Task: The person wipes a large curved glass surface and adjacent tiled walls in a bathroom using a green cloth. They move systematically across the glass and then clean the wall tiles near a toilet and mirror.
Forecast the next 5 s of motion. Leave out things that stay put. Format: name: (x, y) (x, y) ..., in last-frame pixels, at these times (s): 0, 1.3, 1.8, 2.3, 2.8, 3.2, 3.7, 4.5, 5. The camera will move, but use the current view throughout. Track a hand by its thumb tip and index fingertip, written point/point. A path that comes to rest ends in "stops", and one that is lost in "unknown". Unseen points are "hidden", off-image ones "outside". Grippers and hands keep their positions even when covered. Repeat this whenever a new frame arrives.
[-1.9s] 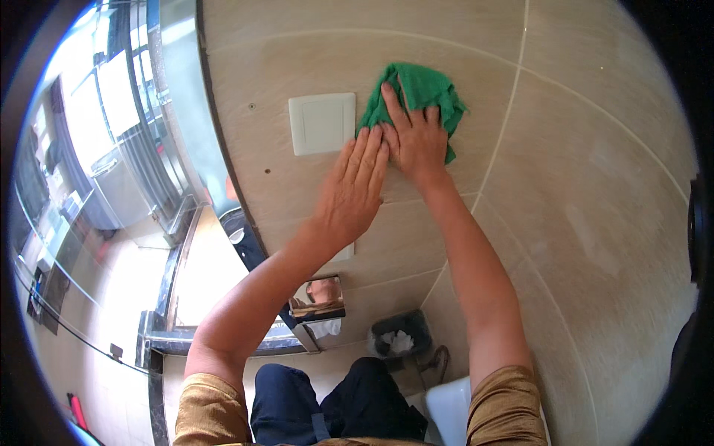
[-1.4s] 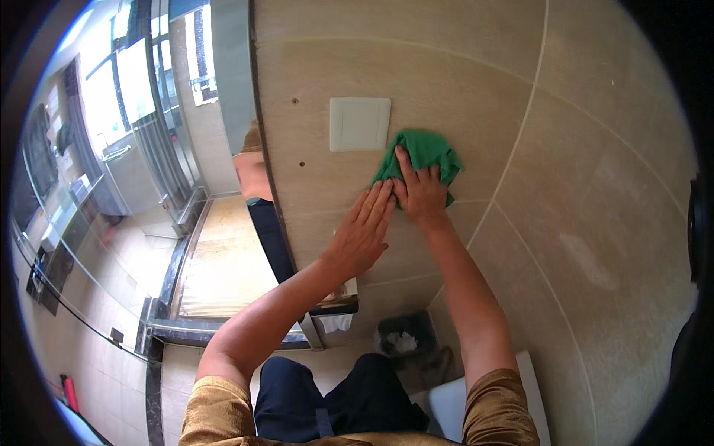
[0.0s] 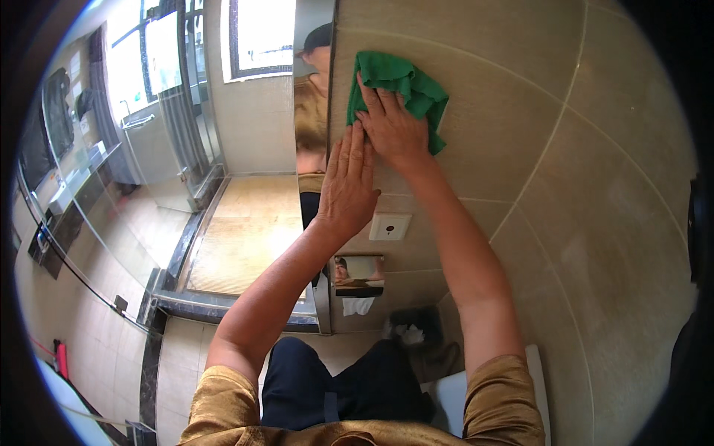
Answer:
green cloth: (402, 89) (374, 144) (432, 166) (496, 182) (500, 199) (471, 191) (413, 180) (469, 195) (495, 209)
left hand: (372, 190)/(367, 140) (356, 232)/(350, 187) (400, 249)/(402, 209) (448, 245)/(460, 209) (450, 243)/(471, 214) (417, 251)/(435, 211) (367, 255)/(377, 218) (418, 258)/(432, 228) (452, 249)/(467, 226)
right hand: (360, 116)/(362, 79) (347, 169)/(346, 148) (403, 181)/(407, 155) (472, 188)/(491, 168) (489, 198)/(508, 189) (449, 192)/(473, 178) (379, 199)/(386, 172) (438, 206)/(456, 186) (482, 212)/(506, 202)

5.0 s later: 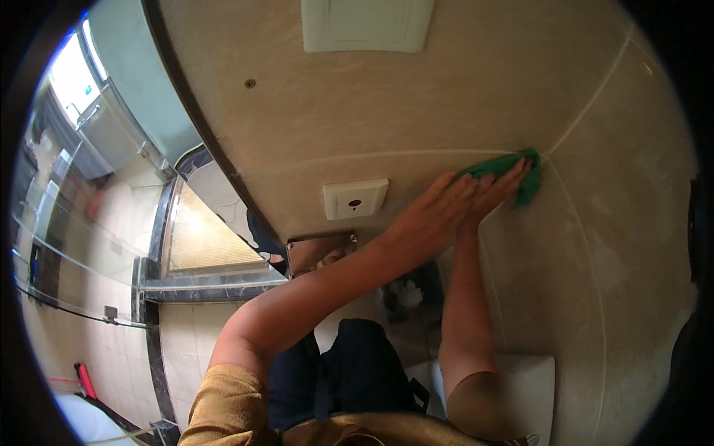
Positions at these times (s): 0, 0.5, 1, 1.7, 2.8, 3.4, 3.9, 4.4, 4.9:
green cloth: (509, 169) (458, 181) (355, 186) (354, 191) (306, 138) (196, 67) (254, 201) (268, 221) (318, 215)
left hand: (445, 224)/(468, 193) (409, 243)/(413, 218) (334, 267)/(320, 237) (318, 269)/(310, 229) (291, 241)/(263, 201) (207, 186)/(153, 150) (261, 246)/(242, 234) (295, 260)/(282, 246) (326, 254)/(317, 246)
right hand: (490, 170)/(521, 156) (399, 172)/(461, 167) (313, 201)/(346, 171) (325, 202)/(334, 196) (276, 173)/(270, 142) (185, 139)/(159, 105) (249, 240)/(251, 222) (283, 239)/(282, 223) (315, 234)/(314, 226)

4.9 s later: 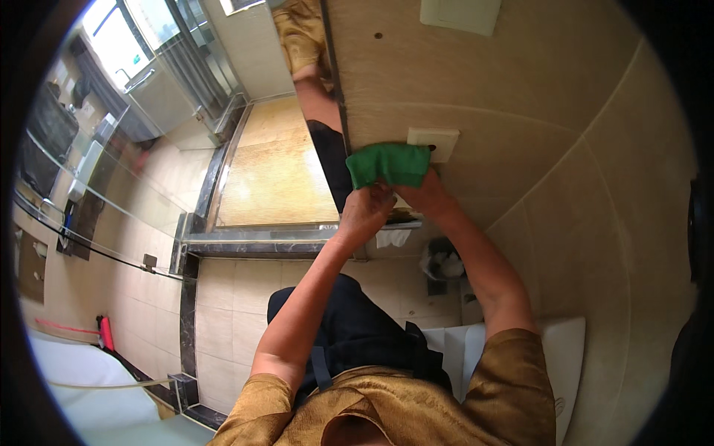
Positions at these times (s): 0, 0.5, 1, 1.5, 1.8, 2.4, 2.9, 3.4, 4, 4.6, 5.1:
green cloth: (388, 164) (445, 172) (479, 166) (507, 147) (535, 152) (528, 153) (519, 183) (461, 189) (468, 197) (429, 204) (473, 205)
left hand: (392, 200)/(384, 194) (426, 204)/(422, 180) (445, 208)/(439, 162) (480, 206)/(479, 151) (498, 207)/(504, 153) (497, 211)/(492, 160) (487, 211)/(478, 199) (439, 192)/(453, 193) (453, 198)/(449, 202) (418, 222)/(415, 215) (463, 212)/(459, 213)
right hand: (385, 181)/(383, 174) (428, 176)/(433, 163) (440, 164)/(466, 158) (470, 147)/(490, 134) (502, 150)/(526, 144) (500, 150)/(530, 147) (521, 171)/(535, 179) (455, 174)/(477, 185) (482, 199)/(497, 192) (424, 208)/(438, 198) (487, 204)/(497, 200)

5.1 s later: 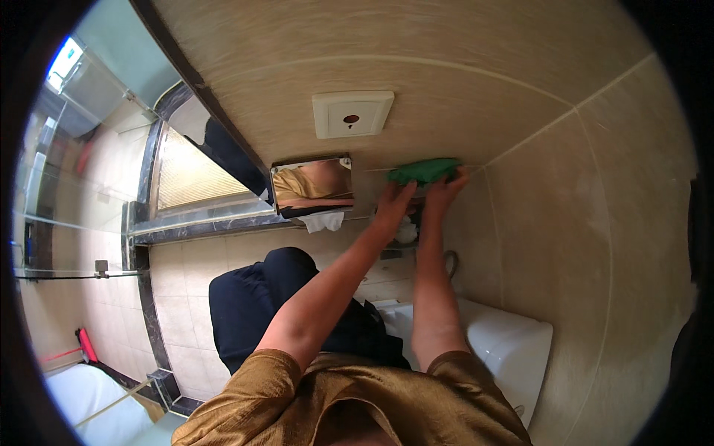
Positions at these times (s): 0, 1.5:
green cloth: (424, 172) (438, 165)
left hand: (411, 182)/(408, 180) (419, 266)/(412, 206)
right hand: (442, 170)/(454, 165) (462, 176)/(444, 145)

